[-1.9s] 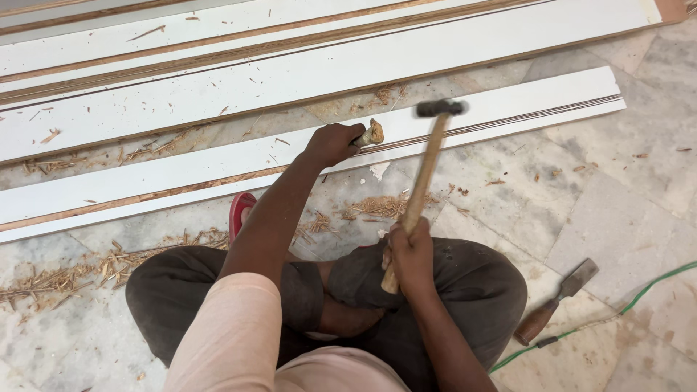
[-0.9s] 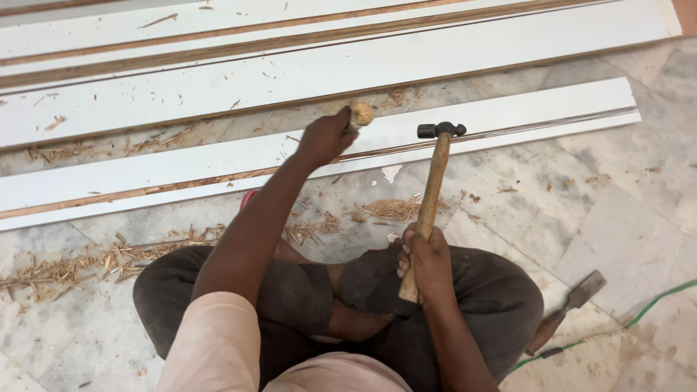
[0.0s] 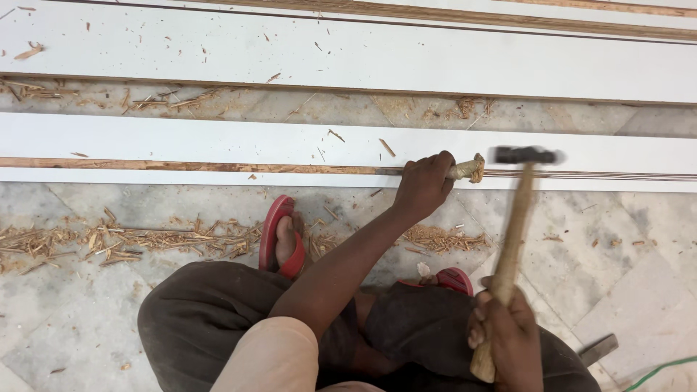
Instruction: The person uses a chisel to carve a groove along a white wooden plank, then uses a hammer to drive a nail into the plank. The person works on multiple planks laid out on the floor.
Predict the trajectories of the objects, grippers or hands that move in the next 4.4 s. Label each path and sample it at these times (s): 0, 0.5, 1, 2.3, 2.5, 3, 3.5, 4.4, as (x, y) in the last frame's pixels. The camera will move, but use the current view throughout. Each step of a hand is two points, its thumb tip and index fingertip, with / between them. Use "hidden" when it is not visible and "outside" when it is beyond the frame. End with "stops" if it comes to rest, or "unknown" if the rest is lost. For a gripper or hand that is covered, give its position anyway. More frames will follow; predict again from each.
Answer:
ball-peen hammer with wooden handle: (511, 245) (506, 249) (577, 249) (511, 253) (590, 252) (613, 248) (507, 252) (630, 262)
chisel with pale mushroomed handle: (436, 171) (430, 171) (423, 171) (417, 171) (420, 172) (428, 168) (429, 172) (423, 170)
left hand: (449, 179)/(447, 168) (444, 179)/(442, 166) (437, 178)/(435, 166) (431, 179)/(430, 168) (436, 177)/(433, 168) (442, 176)/(440, 162) (442, 179)/(440, 166) (436, 177)/(434, 163)
right hand: (490, 295)/(486, 283) (480, 302)/(477, 292) (514, 307)/(514, 295) (485, 306)/(483, 295) (522, 304)/(524, 289) (523, 308)/(527, 292) (483, 309)/(483, 291) (540, 317)/(548, 300)

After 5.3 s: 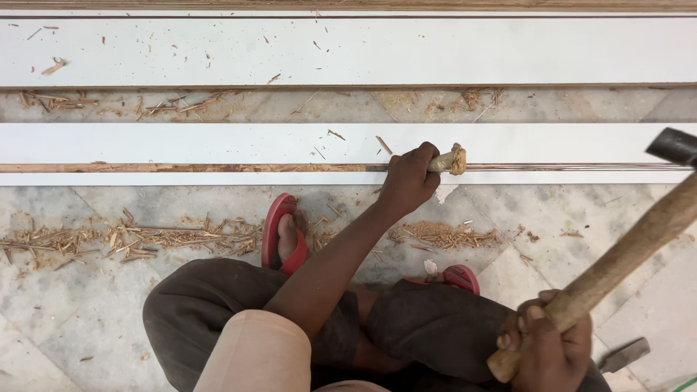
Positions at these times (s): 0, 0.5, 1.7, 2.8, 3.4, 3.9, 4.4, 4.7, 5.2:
ball-peen hammer with wooden handle: (629, 250) (580, 243) (551, 248) (503, 242) (495, 244) (490, 241) (490, 241) (489, 241) (476, 241)
chisel with pale mushroomed handle: (421, 164) (419, 164) (416, 168) (386, 131) (408, 140) (410, 142) (412, 145) stops
left hand: (434, 174)/(433, 160) (432, 174)/(431, 161) (427, 179)/(429, 166) (402, 138)/(394, 123) (427, 147)/(425, 134) (429, 149)/(426, 138) (430, 151)/(420, 142) stops
right hand: (529, 312)/(535, 296) (509, 307)/(516, 289) (493, 303)/(496, 287) (463, 288)/(464, 280) (459, 286)/(457, 278) (455, 285)/(453, 278) (454, 284)/(452, 277) (455, 289)/(454, 281) (458, 295)/(462, 286)

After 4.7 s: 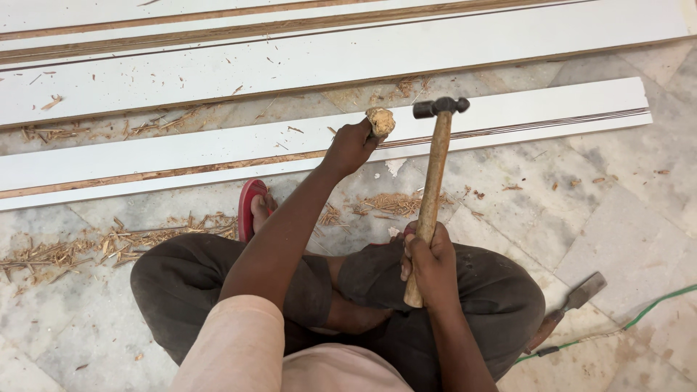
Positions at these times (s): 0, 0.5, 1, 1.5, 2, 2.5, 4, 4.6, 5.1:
ball-peen hammer with wooden handle: (431, 188) (418, 187) (457, 174) (441, 177) (450, 173) (448, 172) (447, 182) (461, 178) (448, 188)
chisel with pale mushroomed handle: (368, 134) (371, 132) (369, 129) (367, 132) (366, 129) (367, 129) (395, 123) stops
left hand: (381, 137)/(371, 135) (383, 137)/(374, 134) (381, 134)/(371, 131) (379, 137)/(371, 133) (378, 133)/(369, 129) (381, 133)/(372, 130) (398, 134)/(398, 127) (393, 139)/(392, 132) (400, 136)/(399, 128)
right hand: (411, 235)/(410, 231) (411, 237)/(415, 231) (431, 229)/(433, 222) (419, 230)/(423, 223) (425, 230)/(427, 223) (424, 230)/(426, 223) (431, 220)/(431, 220) (435, 222)/(435, 214) (433, 224)/(431, 222)

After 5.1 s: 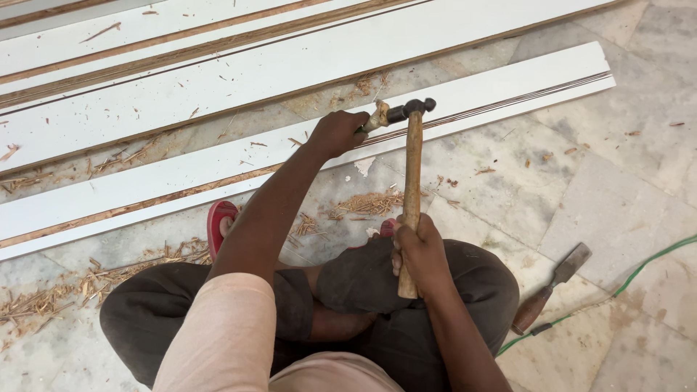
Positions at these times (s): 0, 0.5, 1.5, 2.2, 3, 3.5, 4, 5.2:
ball-peen hammer with wooden handle: (413, 185) (417, 179) (456, 170) (428, 179) (418, 178) (434, 172) (427, 173) (406, 187)
chisel with pale mushroomed handle: (358, 127) (360, 131) (348, 131) (349, 133) (348, 132) (335, 126) (349, 127) (357, 131)
left hand: (365, 138)/(363, 129) (363, 140)/(363, 131) (353, 142)/(353, 132) (353, 143)/(353, 133) (348, 143)/(350, 133) (343, 137)/(339, 128) (358, 136)/(354, 127) (360, 139)/(362, 126)
right hand: (402, 223)/(402, 221) (400, 222)/(400, 219) (421, 217)/(422, 208) (401, 226)/(402, 220) (392, 224)/(393, 221) (406, 214)/(407, 212) (402, 216)/(402, 211) (393, 224)/(393, 223)

